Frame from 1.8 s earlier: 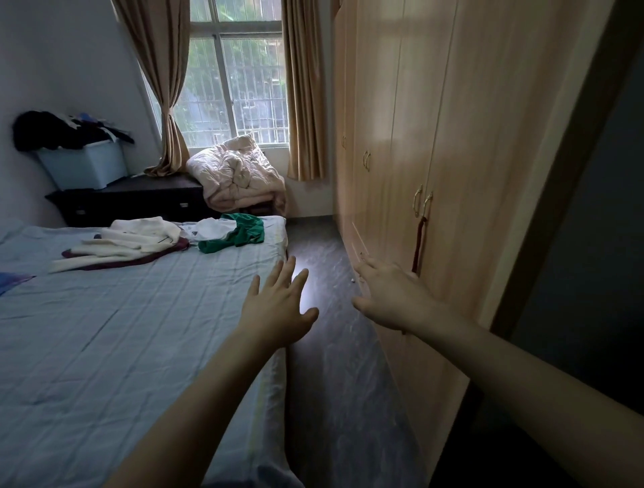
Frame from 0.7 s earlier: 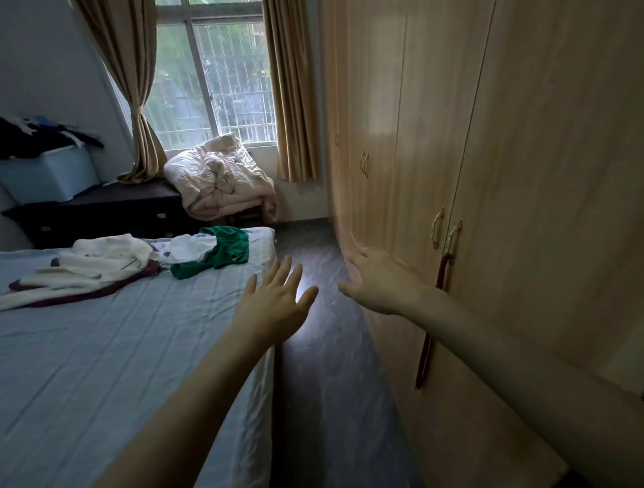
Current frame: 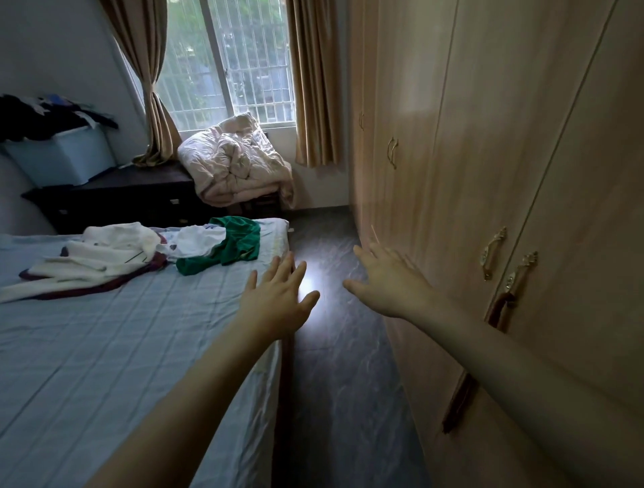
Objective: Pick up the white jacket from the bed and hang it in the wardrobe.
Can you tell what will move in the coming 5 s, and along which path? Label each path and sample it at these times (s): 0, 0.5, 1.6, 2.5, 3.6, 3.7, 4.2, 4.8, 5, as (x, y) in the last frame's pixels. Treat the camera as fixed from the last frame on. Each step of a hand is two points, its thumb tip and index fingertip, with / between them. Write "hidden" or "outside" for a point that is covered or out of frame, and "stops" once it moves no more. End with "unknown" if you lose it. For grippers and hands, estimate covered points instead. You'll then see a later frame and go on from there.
left hand: (317, 288)/(304, 255) (290, 224)/(283, 203) (329, 168)/(323, 156) (315, 142)/(310, 135) (317, 128)/(312, 124) (316, 129)/(312, 124) (304, 123)/(300, 120) (292, 122)/(288, 119) (288, 123)/(283, 120)
right hand: (344, 277)/(355, 240) (312, 216)/(323, 194) (338, 160)/(345, 147) (322, 141)/(327, 131) (319, 126)/(322, 120) (319, 126)/(322, 120) (306, 120)/(309, 115) (296, 120)/(298, 116) (293, 119)/(294, 116)

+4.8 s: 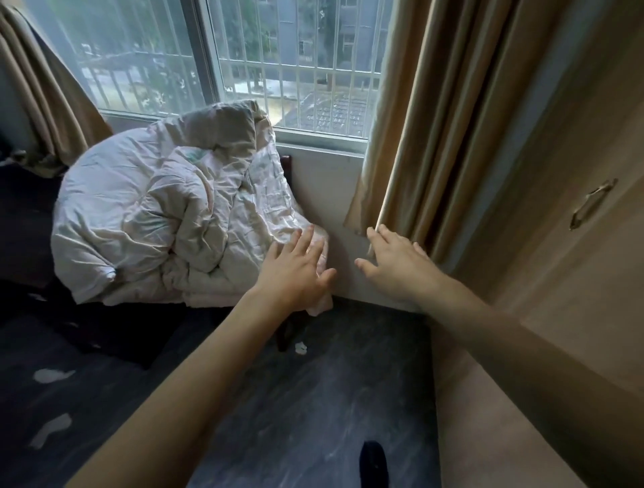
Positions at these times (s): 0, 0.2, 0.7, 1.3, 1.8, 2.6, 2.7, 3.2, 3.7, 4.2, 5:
left hand: (334, 265)/(321, 230) (321, 245)/(308, 215) (300, 218)/(280, 199) (183, 245)/(150, 234) (46, 281)/outside outside outside outside outside outside outside
right hand: (356, 255)/(370, 222) (344, 232)/(356, 203) (310, 206)/(308, 192) (187, 239)/(176, 221) (54, 269)/(29, 245) outside outside outside outside outside outside

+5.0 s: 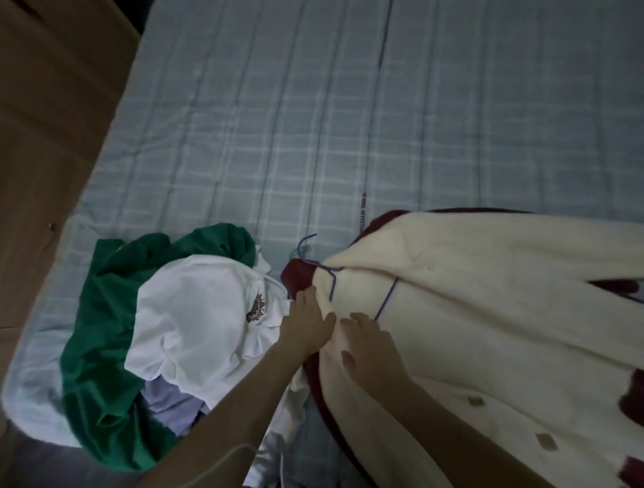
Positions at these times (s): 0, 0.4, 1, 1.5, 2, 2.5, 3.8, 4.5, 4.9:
white jacket on purple hanger: (483, 332) (483, 332) (483, 332) (536, 393) outside (589, 421) hidden hidden hidden
left hand: (333, 313)/(312, 287) (336, 289)/(323, 277) (371, 295)/(370, 309) (465, 362)/(494, 325) unknown
right hand: (343, 350)/(343, 317) (351, 357)/(345, 351) (355, 336)/(361, 327) outside/(511, 469) unknown

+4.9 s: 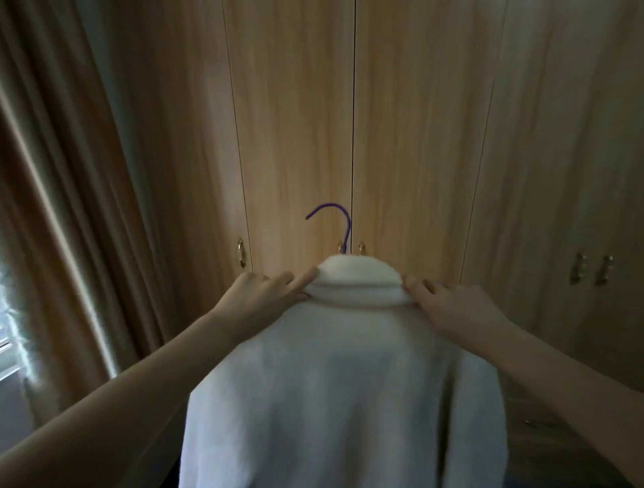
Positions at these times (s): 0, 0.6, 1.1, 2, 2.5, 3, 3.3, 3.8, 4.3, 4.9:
white jacket on purple hanger: (347, 382) (353, 307) (322, 294) (311, 287) (310, 294) (381, 338) (434, 354) (447, 345) (407, 324) (358, 290)
wooden wardrobe door with brass handle: (418, 161) (418, 161) (418, 161) (368, 196) (374, 205) (420, 205) (488, 218) (512, 212) stops
left hand: (287, 305)/(306, 267) (324, 267)/(322, 248) (307, 263)/(307, 255) (304, 260)/(299, 259) (308, 268)/(308, 264) (370, 301)/(381, 296) (419, 315)/(437, 310) (446, 295)/(449, 300) (400, 281)/(407, 275) (331, 257)/(326, 256)
right hand: (421, 297)/(401, 271) (396, 271)/(385, 261) (364, 268)/(351, 254) (356, 252)/(362, 260) (359, 265)/(363, 274) (407, 300)/(414, 301) (498, 325)/(501, 323) (541, 325)/(544, 332) (432, 292)/(445, 294) (381, 261)/(392, 267)

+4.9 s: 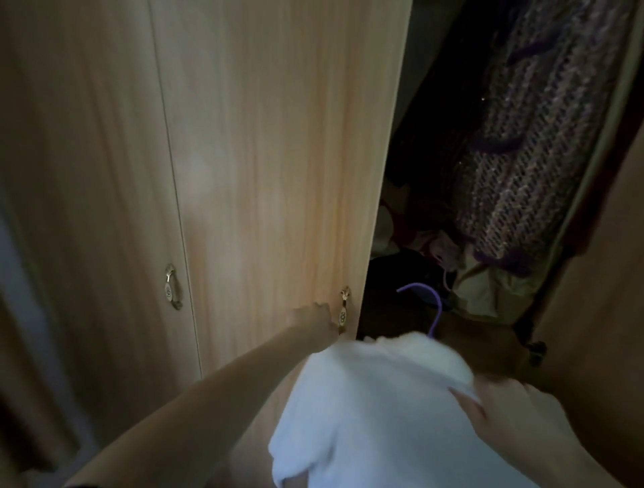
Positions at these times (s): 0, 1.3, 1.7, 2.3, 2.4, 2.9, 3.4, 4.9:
white jacket on purple hanger: (387, 423) outside hidden hidden hidden outside (378, 405) (506, 47)
wooden wardrobe door with brass handle: (277, 191) (227, 222) hidden hidden hidden (145, 305) stops
left hand: (331, 322)/(322, 314) (225, 421)/(215, 434) unknown
right hand: (447, 378)/(469, 390) outside unknown

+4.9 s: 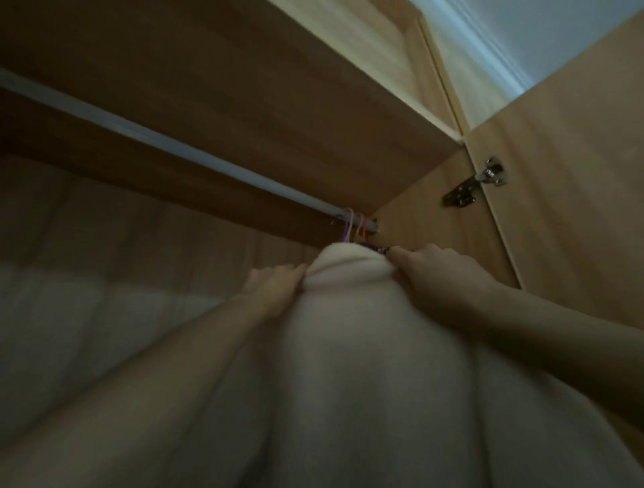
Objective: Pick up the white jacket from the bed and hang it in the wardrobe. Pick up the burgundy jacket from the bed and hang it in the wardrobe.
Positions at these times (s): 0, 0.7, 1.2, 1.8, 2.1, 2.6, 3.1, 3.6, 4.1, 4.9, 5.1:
white jacket on purple hanger: (372, 377) (353, 316) (360, 338) (368, 401) outside outside outside outside outside hidden hidden
left hand: (304, 282)/(306, 272) (322, 260)/(309, 246) (342, 289)/(330, 275) (356, 390)/(348, 362) outside/(321, 471) unknown
right hand: (391, 267)/(388, 266) (367, 221)/(366, 223) (381, 249)/(378, 250) (357, 351)/(375, 304) (352, 451)/(370, 391) outside unknown

